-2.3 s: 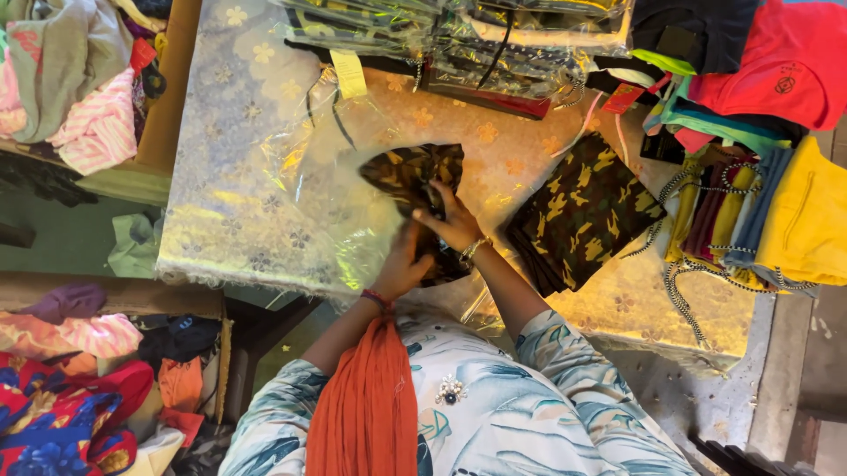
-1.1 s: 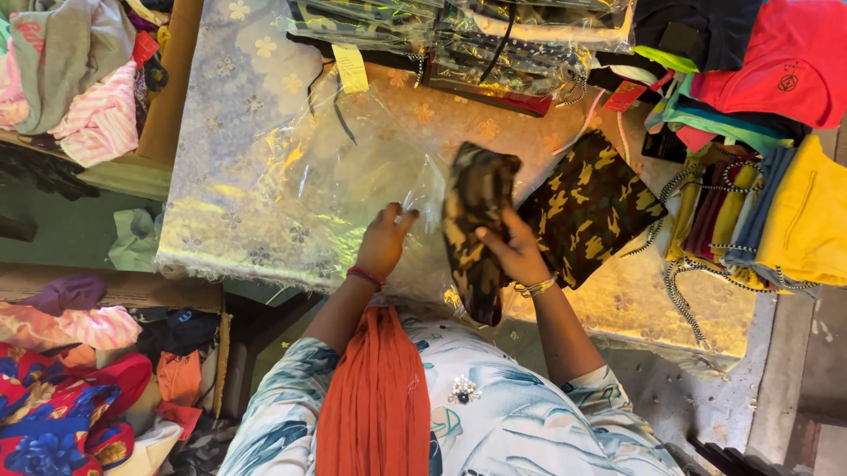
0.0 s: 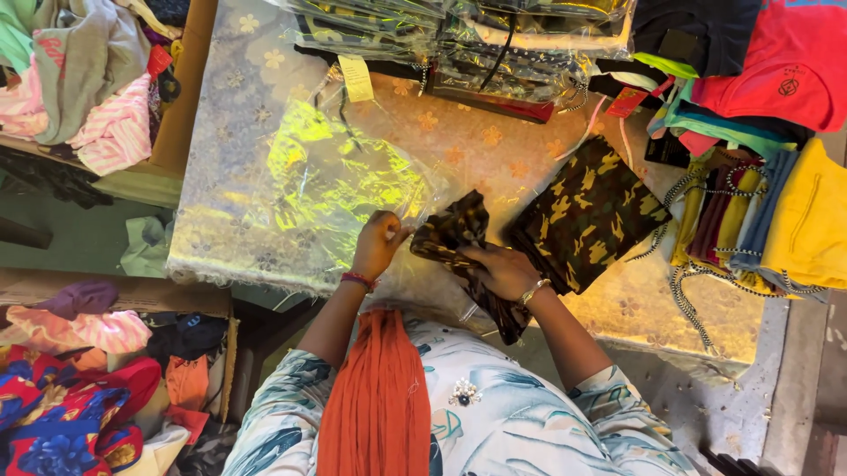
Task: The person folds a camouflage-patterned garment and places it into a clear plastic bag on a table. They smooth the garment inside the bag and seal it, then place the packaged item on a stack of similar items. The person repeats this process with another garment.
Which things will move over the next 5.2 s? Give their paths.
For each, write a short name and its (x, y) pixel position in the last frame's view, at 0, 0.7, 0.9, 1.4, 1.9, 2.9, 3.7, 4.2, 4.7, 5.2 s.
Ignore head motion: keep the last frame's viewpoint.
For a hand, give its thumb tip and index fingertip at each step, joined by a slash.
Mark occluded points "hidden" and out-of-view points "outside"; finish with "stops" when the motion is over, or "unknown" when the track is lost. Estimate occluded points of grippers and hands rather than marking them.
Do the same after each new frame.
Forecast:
camouflage garment: (470, 258) (461, 252) (449, 262) (458, 265) (501, 237) (508, 236) (391, 230) (410, 216) (430, 267) (456, 265)
clear plastic bag: (355, 178) (360, 192) (346, 145) (363, 167) (375, 151) (386, 227) (330, 227) (342, 223) (380, 186) (394, 167)
left hand: (410, 225)/(395, 229) (420, 252)/(395, 249) (400, 233)/(398, 225) (401, 223)/(397, 215) (396, 241)/(388, 238) (326, 222)/(345, 199) (299, 262)/(270, 261) (309, 256)/(309, 250) (404, 229)/(412, 225) (437, 222)/(443, 204)
right hand: (474, 277)/(459, 252) (466, 266)/(452, 241) (472, 283)/(451, 262) (489, 291)/(459, 271) (510, 259)/(505, 231) (515, 253)/(515, 234) (407, 240)/(383, 221) (430, 231)/(413, 207) (465, 282)/(436, 265) (481, 276)/(457, 257)

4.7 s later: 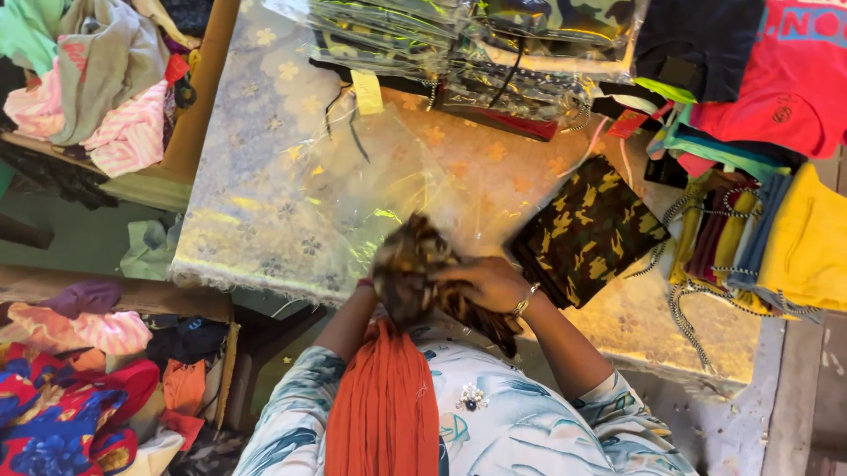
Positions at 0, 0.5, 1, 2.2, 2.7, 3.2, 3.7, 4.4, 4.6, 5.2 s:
camouflage garment: (430, 278) (456, 277) (460, 237) (414, 206) (409, 215) (414, 213) (397, 197) (391, 188) stops
clear plastic bag: (384, 198) (398, 180) (411, 185) (402, 216) (397, 219) (405, 217) (397, 205) (397, 204) (397, 204) (394, 197)
left hand: (406, 240)/(414, 237) (439, 234)/(445, 217) (473, 255)/(478, 228) (461, 285)/(472, 260) (448, 290)/(462, 269) (447, 296)/(460, 267) (446, 293)/(462, 268) (391, 292)/(400, 257) (389, 295)/(401, 270) (390, 273)/(390, 266)
right hand: (464, 294)/(437, 276) (480, 289)/(457, 269) (475, 249)/(478, 229) (425, 230)/(426, 198) (425, 223)/(412, 190) (434, 283)/(430, 255) (411, 264)/(401, 227) (503, 228)/(485, 214) (483, 228)/(472, 221) (475, 223)/(472, 212)

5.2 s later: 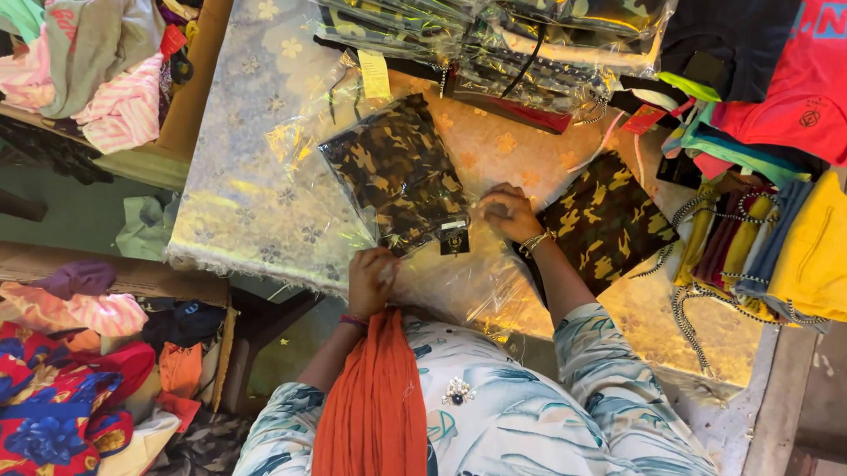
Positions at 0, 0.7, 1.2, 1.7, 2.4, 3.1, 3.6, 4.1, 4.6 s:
camouflage garment: (396, 175) (396, 173) (393, 176) (394, 172) (429, 210) (428, 227) (546, 119) outside (604, 25)
clear plastic bag: (401, 188) (399, 179) (396, 181) (400, 174) (431, 210) (429, 227) (563, 107) outside (604, 28)
left hand: (395, 267)/(396, 260) (363, 233)/(372, 244) (425, 249)/(441, 224) (435, 225)/(450, 198) (353, 202)/(363, 191) (379, 208)/(384, 200) (469, 68)/(479, 36) outside (521, 17)/(512, 16)
right hand: (484, 217)/(481, 206) (473, 194)/(475, 195) (466, 198)/(471, 187) (485, 195)/(489, 179) (475, 208)/(478, 188) (474, 218)/(475, 206) (483, 235)/(486, 225) (472, 229)/(471, 215) (524, 186)/(531, 165)

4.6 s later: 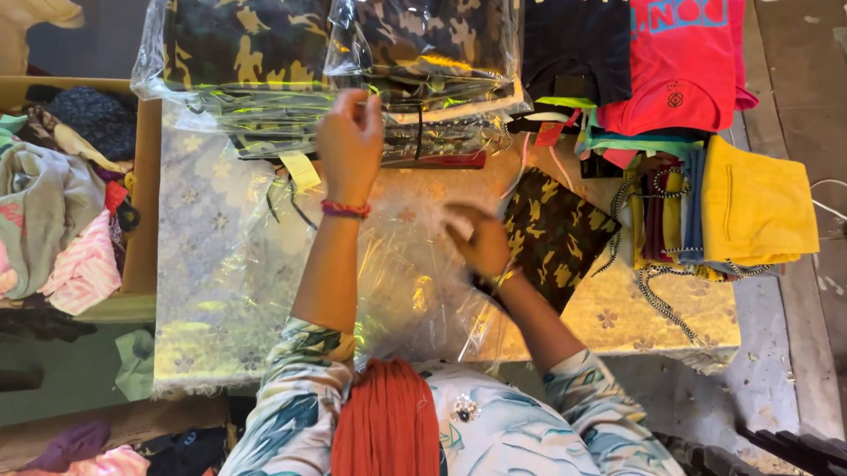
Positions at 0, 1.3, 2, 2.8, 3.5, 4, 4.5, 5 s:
camouflage garment: (553, 238) (553, 238) (538, 241) (486, 193) (385, 276) (408, 269) (471, 243) (470, 259)
clear plastic bag: (397, 291) (397, 291) (397, 291) (397, 291) (397, 291) (397, 291) (397, 291) (343, 288)
left hand: (381, 100)/(378, 98) (444, 76)/(426, 30) (420, 315)/(408, 276) (352, 288)/(374, 273) (381, 308)/(345, 286) (422, 316)/(425, 295) (411, 335)/(391, 294) (357, 293)/(356, 293)
right hand: (449, 227)/(448, 207) (533, 205)/(542, 187) (489, 308)/(516, 259) (472, 256)/(466, 240) (419, 272)/(425, 250) (412, 274)/(418, 263) (480, 239)/(476, 229) (476, 258)/(472, 254)

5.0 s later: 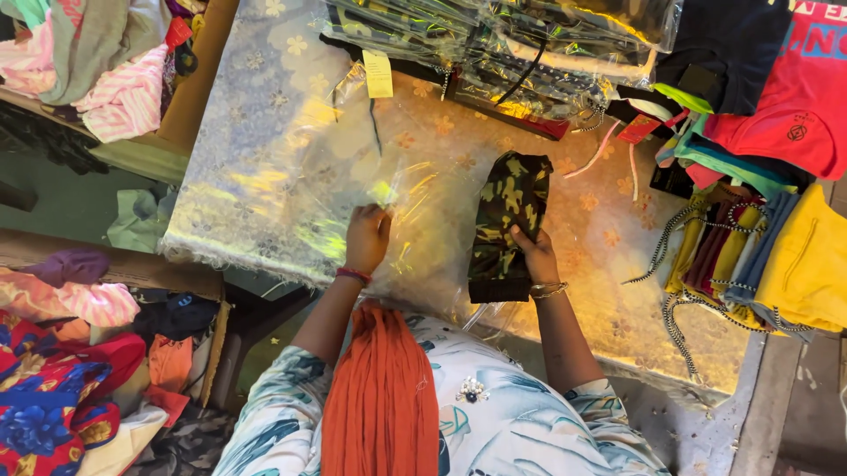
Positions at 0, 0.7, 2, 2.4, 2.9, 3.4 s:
camouflage garment: (510, 225) (506, 227) (496, 223) (496, 224) (440, 257) (445, 251)
clear plastic bag: (377, 205) (358, 189) (359, 200) (330, 195) (287, 195) (318, 190)
left hand: (388, 216)/(387, 215) (425, 214)/(417, 203) (343, 259)/(358, 234) (325, 250)/(326, 229) (388, 211)/(392, 205) (429, 221)/(437, 208)
right hand: (514, 227)/(510, 222) (508, 226)/(505, 219) (496, 224)/(494, 216) (496, 224)/(493, 215) (469, 275)/(460, 260) (453, 279)/(446, 265)

